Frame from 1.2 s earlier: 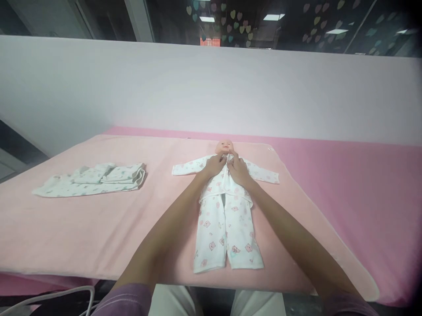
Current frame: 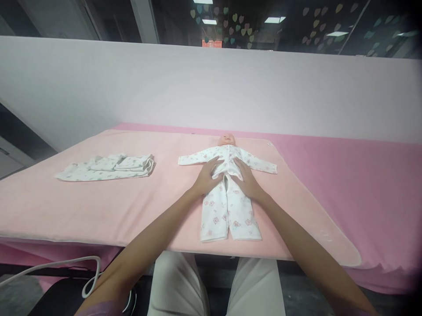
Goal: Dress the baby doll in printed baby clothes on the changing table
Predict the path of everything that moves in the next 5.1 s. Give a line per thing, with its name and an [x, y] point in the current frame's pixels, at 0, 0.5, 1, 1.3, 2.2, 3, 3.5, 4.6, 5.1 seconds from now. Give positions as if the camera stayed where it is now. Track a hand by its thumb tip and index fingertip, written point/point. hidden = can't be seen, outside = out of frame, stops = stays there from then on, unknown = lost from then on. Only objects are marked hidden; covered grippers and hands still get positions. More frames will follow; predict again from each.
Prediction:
pink-printed white baby pants: [229, 206] [229, 206] [229, 206] [229, 206] [229, 206] [228, 204] [230, 213] [228, 235] outside
left hand: [223, 174]/[224, 162] [212, 181]/[219, 167] [214, 172]/[216, 170] [193, 159]/[194, 162] [211, 158]/[215, 150] [224, 172]/[218, 168] [226, 190]/[215, 183] [219, 232]/[212, 225] outside/[220, 298]
right hand: [231, 176]/[232, 159] [244, 167]/[244, 161] [244, 166]/[242, 168] [259, 164]/[259, 166] [243, 161]/[239, 153] [232, 174]/[240, 172] [234, 192]/[241, 186] [245, 233]/[243, 231] outside

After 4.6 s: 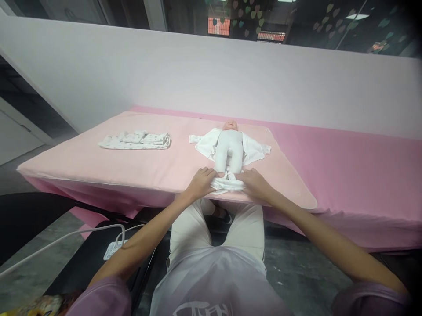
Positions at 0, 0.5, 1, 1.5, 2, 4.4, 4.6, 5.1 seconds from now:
pink-printed white baby pants: [228, 183] [239, 217] [264, 155] [264, 138] [261, 148] [128, 157] stops
left hand: [221, 185]/[216, 181] [228, 213]/[222, 203] [259, 89]/[240, 105] [257, 97]/[244, 98] [254, 98]/[245, 98] [152, 117]/[145, 121] [202, 130]/[199, 128] [212, 137]/[214, 134]
right hand: [239, 186]/[238, 185] [247, 221]/[258, 214] [280, 99]/[279, 120] [286, 115]/[296, 117] [291, 121]/[294, 125] [212, 142]/[213, 137] [218, 139]/[219, 135] [217, 143]/[216, 130]

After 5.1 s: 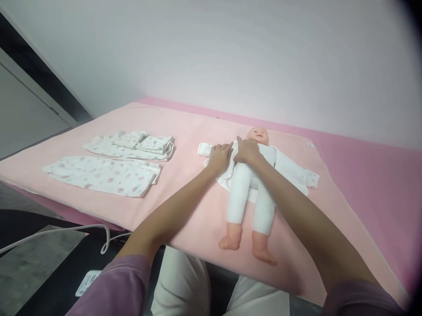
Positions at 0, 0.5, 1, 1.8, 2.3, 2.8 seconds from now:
baby doll: [256, 164] [274, 167] [263, 168] [265, 169] [262, 168] [252, 165]
left hand: [232, 150]/[234, 144] [225, 149]/[228, 155] [229, 144]/[207, 125] [279, 165]/[279, 155] [276, 165]/[274, 152] [269, 155]/[264, 146]
right hand: [238, 158]/[238, 139] [269, 146]/[275, 134] [256, 148]/[255, 142] [283, 167]/[281, 161] [291, 172]/[288, 163] unknown

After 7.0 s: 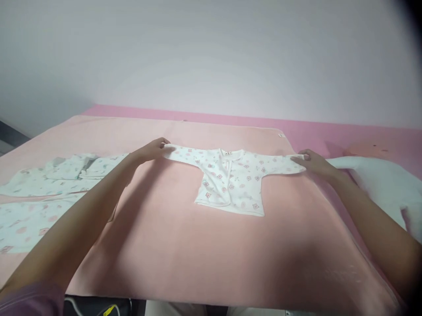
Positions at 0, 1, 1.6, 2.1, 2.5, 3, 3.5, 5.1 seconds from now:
pink-printed white baby shirt: [230, 180] [231, 184] [230, 183] [229, 183] [230, 186] [231, 183] [230, 197] [71, 224]
left hand: [177, 150]/[170, 149] [199, 203]/[185, 208] [181, 153]/[172, 154] [194, 132]/[192, 133] [245, 139]/[242, 149] [225, 161]/[215, 159] [209, 192]/[209, 188] [128, 211]/[132, 197]

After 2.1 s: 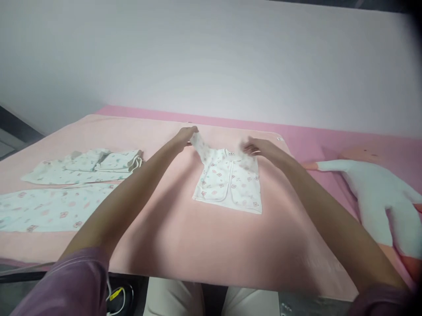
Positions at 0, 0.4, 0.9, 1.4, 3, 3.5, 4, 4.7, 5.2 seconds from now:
pink-printed white baby shirt: [229, 180] [231, 181] [231, 181] [230, 192] [91, 207] stops
black smartphone: hidden hidden hidden hidden hidden outside outside [170, 313] [180, 303]
left hand: [200, 132]/[198, 133] [245, 139]/[243, 148] [227, 160]/[218, 157] [211, 186]/[212, 183] [145, 193]/[147, 183] outside unknown
right hand: [250, 139]/[250, 148] [238, 149]/[243, 152] [244, 165]/[254, 166] [261, 194]/[254, 191] outside outside outside [164, 315]/[173, 283] [173, 297]/[183, 279]

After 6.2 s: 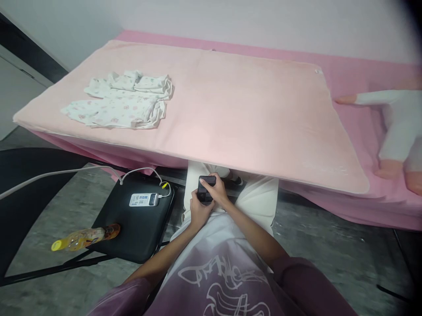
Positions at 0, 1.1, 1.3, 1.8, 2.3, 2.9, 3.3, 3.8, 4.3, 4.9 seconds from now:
left hand: [213, 200]/[201, 191] [214, 198]/[200, 189] [214, 199]/[200, 190] [214, 205]/[203, 190] [199, 200]/[202, 190] stops
right hand: [201, 180]/[208, 178] [212, 180]/[209, 177] [205, 181]/[210, 177] [211, 179]/[210, 179] [207, 191]/[206, 184] [208, 213]/[207, 188] [207, 204]/[205, 190] [211, 190]/[209, 189] [214, 187]/[211, 186] [215, 185]/[208, 184]

